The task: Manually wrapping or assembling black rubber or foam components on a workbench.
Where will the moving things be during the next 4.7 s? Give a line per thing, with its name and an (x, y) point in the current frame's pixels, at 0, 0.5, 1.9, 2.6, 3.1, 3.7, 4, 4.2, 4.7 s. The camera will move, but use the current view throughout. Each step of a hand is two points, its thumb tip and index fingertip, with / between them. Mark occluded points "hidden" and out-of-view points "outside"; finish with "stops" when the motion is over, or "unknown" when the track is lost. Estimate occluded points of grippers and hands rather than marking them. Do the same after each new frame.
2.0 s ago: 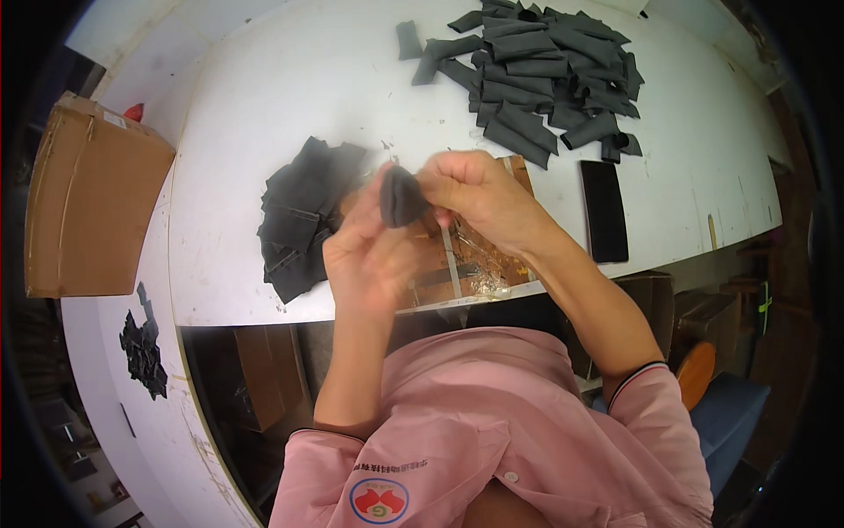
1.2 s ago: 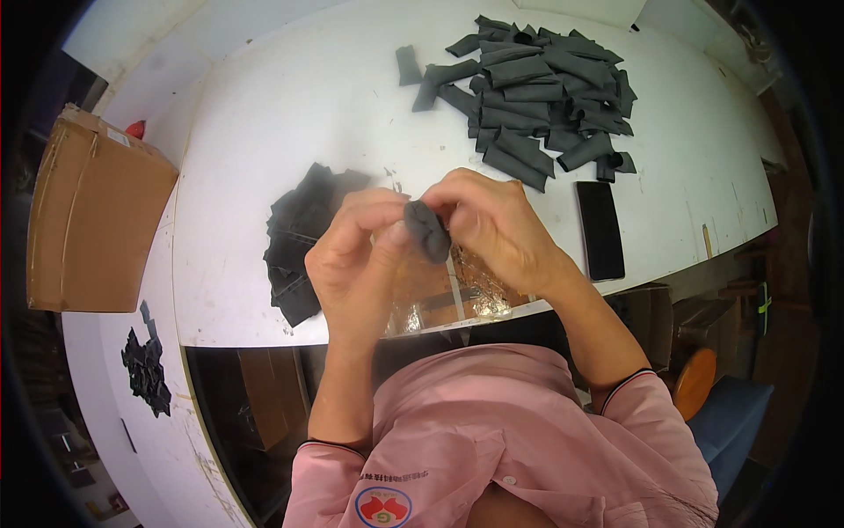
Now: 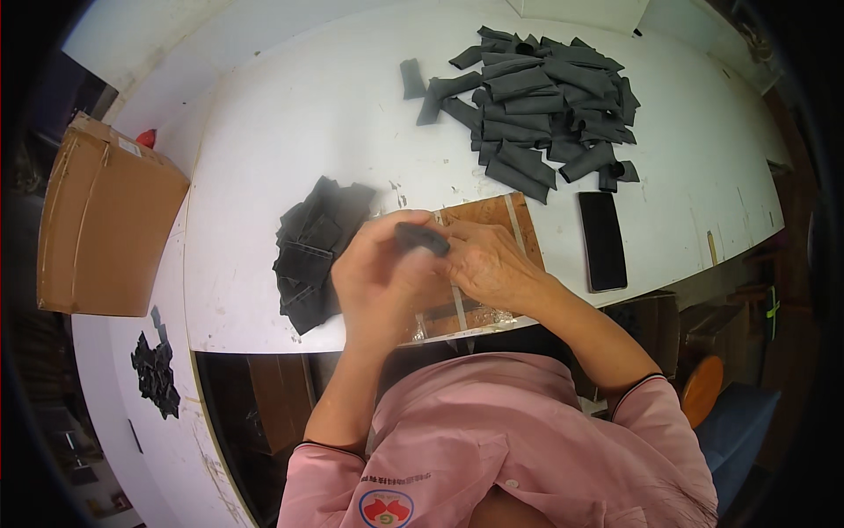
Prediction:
black fabric sleeve: hidden hidden hidden (438, 290) (454, 290) (437, 304) (437, 304) (435, 282) (416, 265)
left hand: (431, 246)/(422, 219) (429, 243)/(424, 217) (364, 222)/(346, 205) (404, 298)/(405, 292) (406, 302)/(415, 297) (421, 299)/(420, 300) (433, 306)/(432, 309) (429, 300)/(426, 300) (421, 305)/(414, 285)
right hand: (433, 263)/(440, 249) (440, 262)/(433, 240) (478, 214)/(467, 235) (429, 312)/(424, 301) (480, 302)/(471, 294) (451, 332)/(460, 305) (444, 309)/(446, 296) (440, 304)/(441, 294) (444, 296)/(443, 288)

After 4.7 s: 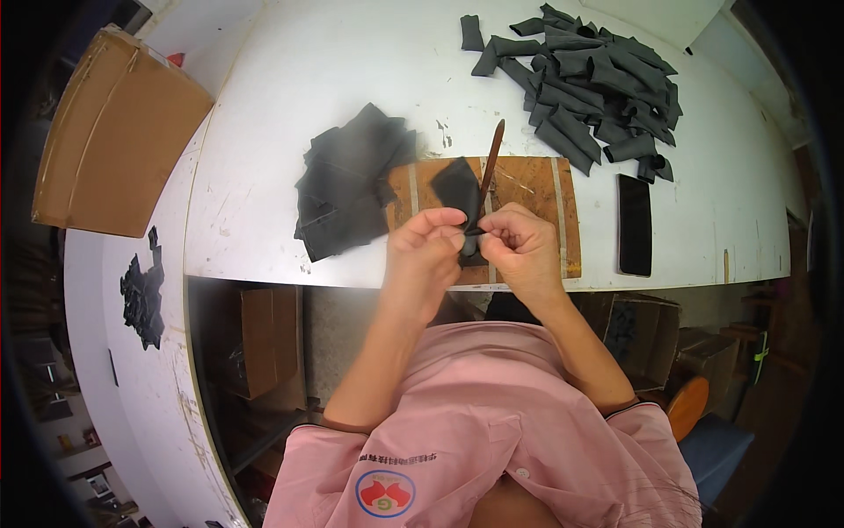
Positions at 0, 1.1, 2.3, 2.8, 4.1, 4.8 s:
black fabric sleeve: (460, 201) (487, 233) (476, 173) (474, 156) (450, 170) (445, 168)
left hand: (462, 242)/(456, 220) (483, 214)/(475, 201) (467, 183)/(482, 160) (469, 164)/(460, 137) (449, 163)/(448, 162) (445, 159)/(445, 160)
right hand: (481, 241)/(482, 233) (506, 198)/(513, 201) (489, 141)/(489, 176) (469, 138)/(474, 163) (469, 191)/(494, 179) (466, 191)/(481, 180)

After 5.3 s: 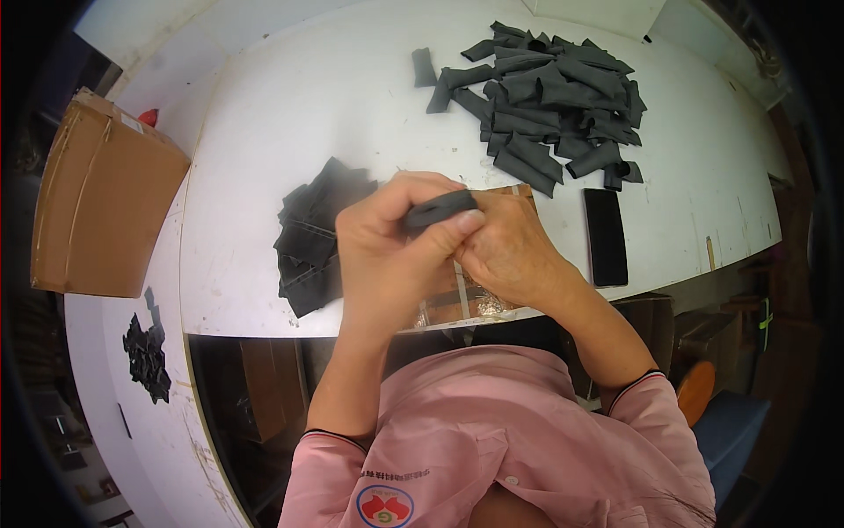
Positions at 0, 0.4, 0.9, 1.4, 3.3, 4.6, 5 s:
black fabric sleeve: (439, 209) (436, 210) (443, 216) (414, 222) (589, 189) stops
left hand: (462, 215)/(458, 205) (460, 213)/(455, 209) (429, 210)/(429, 191) (372, 220)/(386, 205) (296, 226)/(287, 233) (469, 309)/(470, 295) (471, 299)/(472, 290)
right hand: (435, 241)/(444, 222) (439, 243)/(453, 229) (432, 244)/(447, 228) (434, 246)/(458, 243) (470, 263)/(478, 260) (513, 271)/(499, 277) (503, 267)/(492, 278)

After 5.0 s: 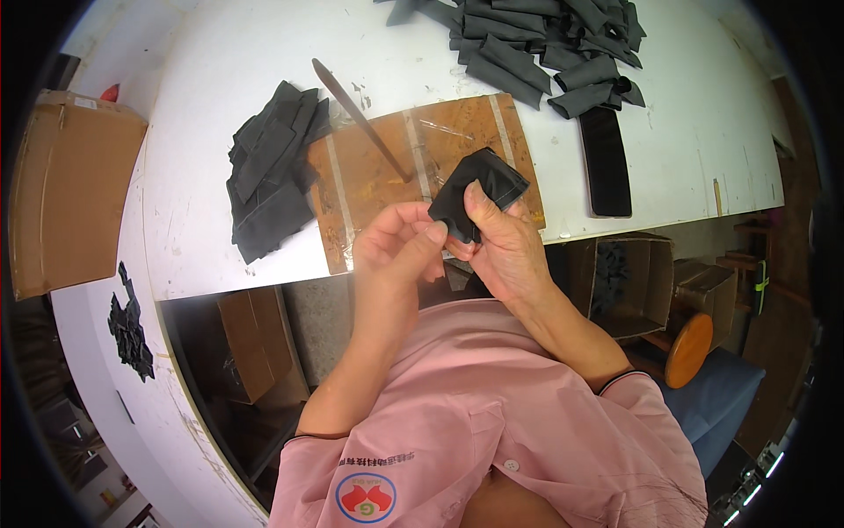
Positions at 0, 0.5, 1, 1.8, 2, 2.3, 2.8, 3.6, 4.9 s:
black fabric sleeve: (477, 193) (404, 202) (406, 200) (420, 296) (382, 226) (344, 186) (270, 109) (388, 127) (380, 107)
left hand: (436, 226)/(437, 214) (400, 225)/(396, 218) (389, 231)/(380, 219) (397, 331)/(381, 269) (364, 255)/(351, 225) (324, 204)/(315, 186) (212, 112)/(270, 24) (345, 129)/(332, 94) (420, 112)/(416, 119)
right hand: (475, 184)/(463, 198) (456, 244)/(473, 219) (437, 225)/(434, 213) (424, 246)/(429, 252) (401, 235)/(419, 223) (370, 173)/(400, 171) (302, 20)/(344, 87) (378, 113)/(389, 144) (388, 160)/(401, 152)

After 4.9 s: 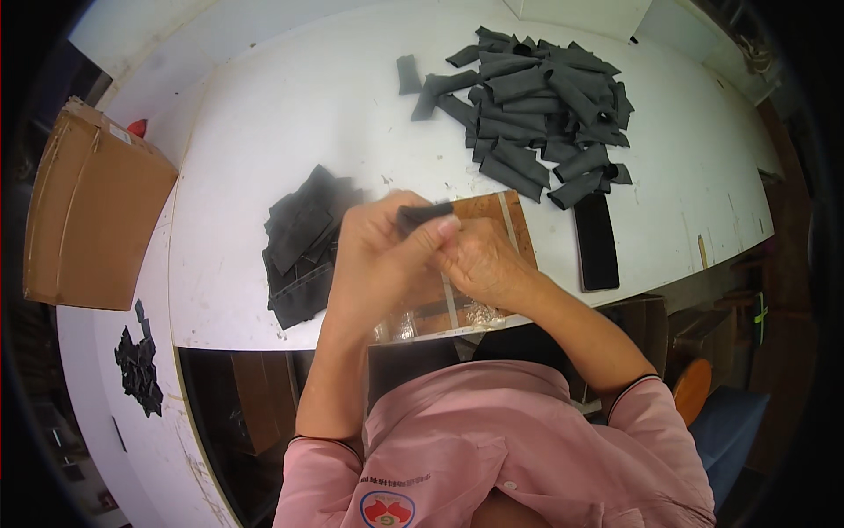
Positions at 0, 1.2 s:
black fabric sleeve: (423, 215) (380, 227)
left hand: (458, 228)/(454, 232) (326, 225)/(341, 209)

